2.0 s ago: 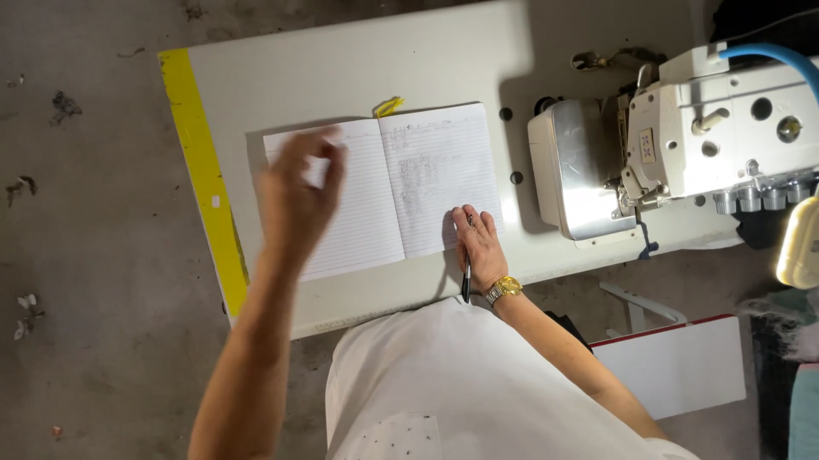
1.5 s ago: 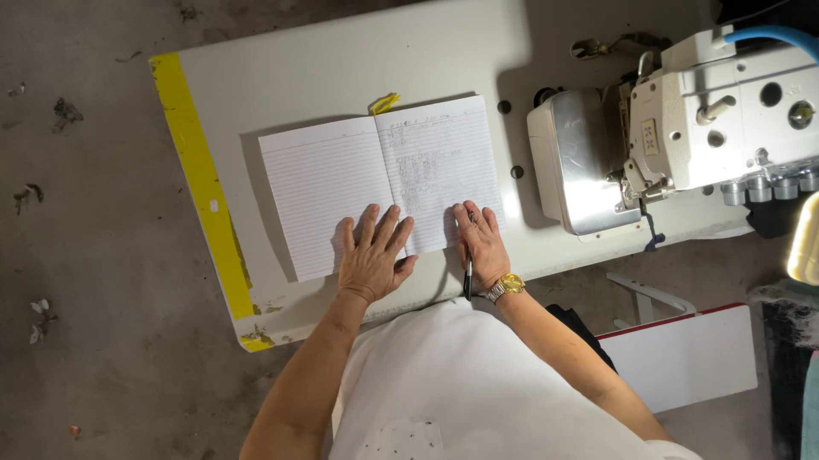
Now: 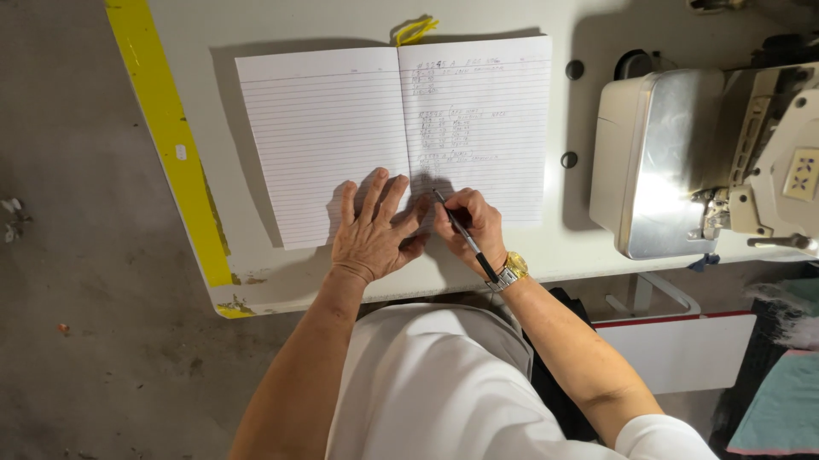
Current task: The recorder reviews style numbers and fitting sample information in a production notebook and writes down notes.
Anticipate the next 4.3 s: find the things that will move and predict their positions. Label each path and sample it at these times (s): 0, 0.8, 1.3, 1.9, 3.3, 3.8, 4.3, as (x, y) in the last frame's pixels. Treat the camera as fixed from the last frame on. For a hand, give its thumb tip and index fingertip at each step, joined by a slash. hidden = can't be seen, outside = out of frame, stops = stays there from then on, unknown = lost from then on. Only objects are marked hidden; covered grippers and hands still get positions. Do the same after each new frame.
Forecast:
right hand: (441, 207)/(453, 208) (436, 196)/(450, 209) (429, 194)/(443, 208) (436, 193)/(451, 208) (448, 191)/(461, 208) stops

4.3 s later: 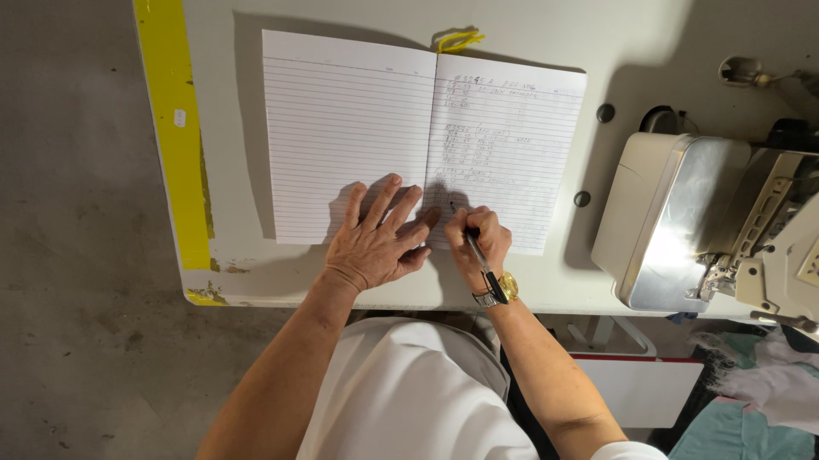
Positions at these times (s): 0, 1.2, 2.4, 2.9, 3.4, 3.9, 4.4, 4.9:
black pen: (479, 256) (512, 301) (514, 291) stops
left hand: (427, 251)/(417, 225) (428, 260)/(439, 215) (449, 135)/(431, 40) (446, 142)/(432, 40) (442, 148)/(430, 40) (442, 154)/(430, 39) (448, 162)/(430, 37) (451, 161)/(430, 38)
right hand: (462, 210)/(471, 230) (530, 254)/(544, 231) (530, 259)/(545, 230) stops

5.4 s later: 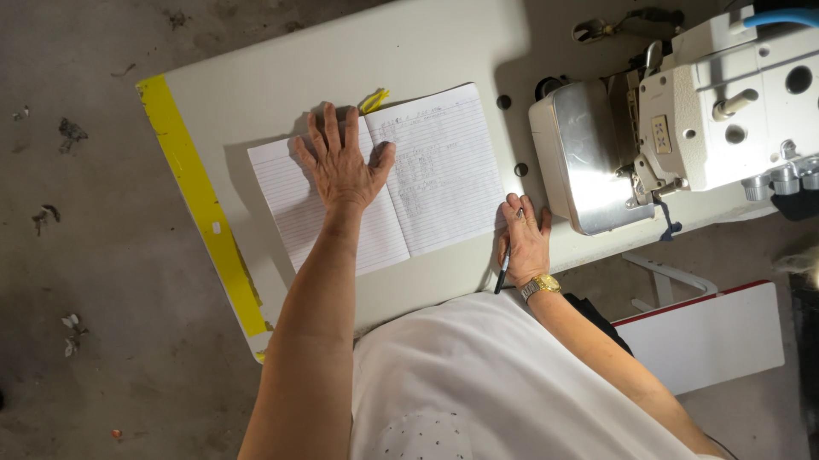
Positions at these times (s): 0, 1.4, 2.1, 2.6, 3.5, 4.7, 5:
left hand: (389, 149)/(352, 110) (386, 144)/(353, 109) (387, 144)/(354, 107) (388, 142)/(354, 108) (388, 143)/(354, 106) (409, 163)/(371, 106) (414, 163)/(372, 104)

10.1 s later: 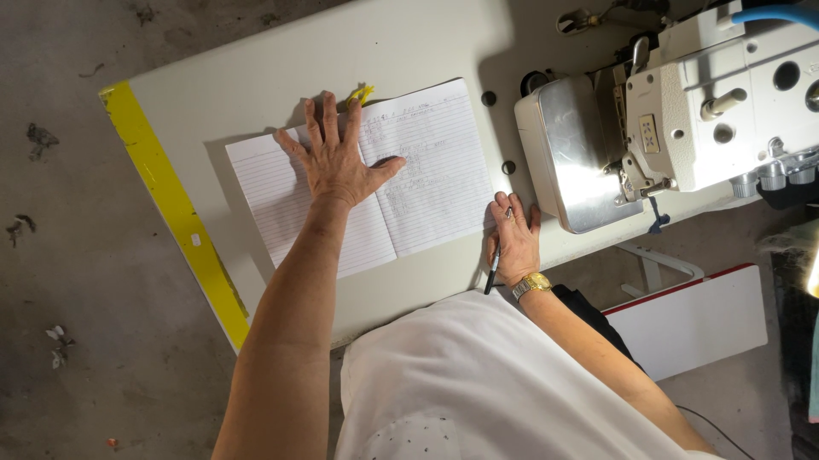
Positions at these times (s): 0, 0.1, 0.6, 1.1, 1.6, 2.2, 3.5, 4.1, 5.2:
black pen: (496, 258) (497, 259) (497, 259) (497, 258) (497, 258) (497, 258) (497, 258) (497, 258) (510, 272)
left hand: (400, 162)/(354, 105) (399, 162)/(354, 104) (399, 161)/(355, 103) (400, 159)/(355, 102) (393, 153)/(356, 102) (375, 141)/(355, 101) (379, 142)/(357, 100) (390, 152)/(357, 100) (421, 166)/(391, 104)

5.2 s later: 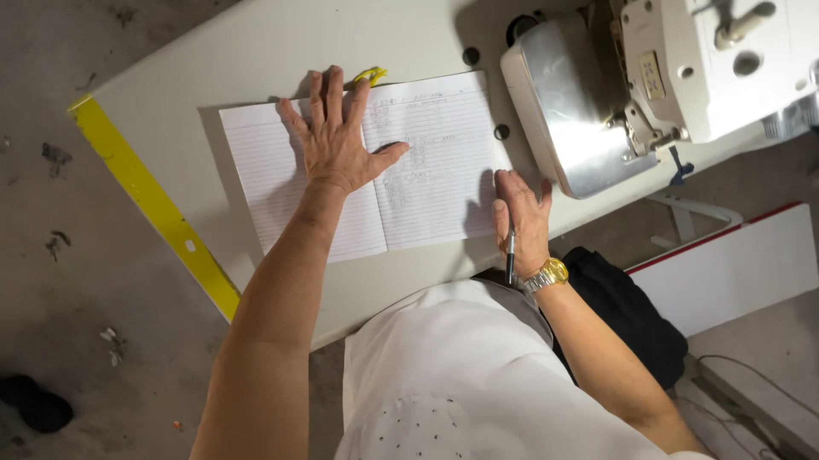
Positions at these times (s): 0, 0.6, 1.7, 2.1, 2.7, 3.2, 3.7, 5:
black pen: (511, 250) (477, 318) (449, 238) (449, 235) (449, 232) (454, 240) (461, 242) (464, 246)
left hand: (404, 145)/(363, 81) (419, 149)/(384, 76) (429, 158)/(397, 89) (431, 157)/(398, 89) (398, 133)/(397, 86) (398, 137)/(397, 86) (408, 140)/(396, 87) (409, 142)/(398, 87)
right hand: (496, 198)/(502, 173) (435, 253)/(427, 232) (428, 211)/(437, 208) (429, 209)/(437, 205) (431, 206)/(439, 199) (443, 197)/(445, 183) (447, 195)/(451, 181) (454, 200)/(458, 185)

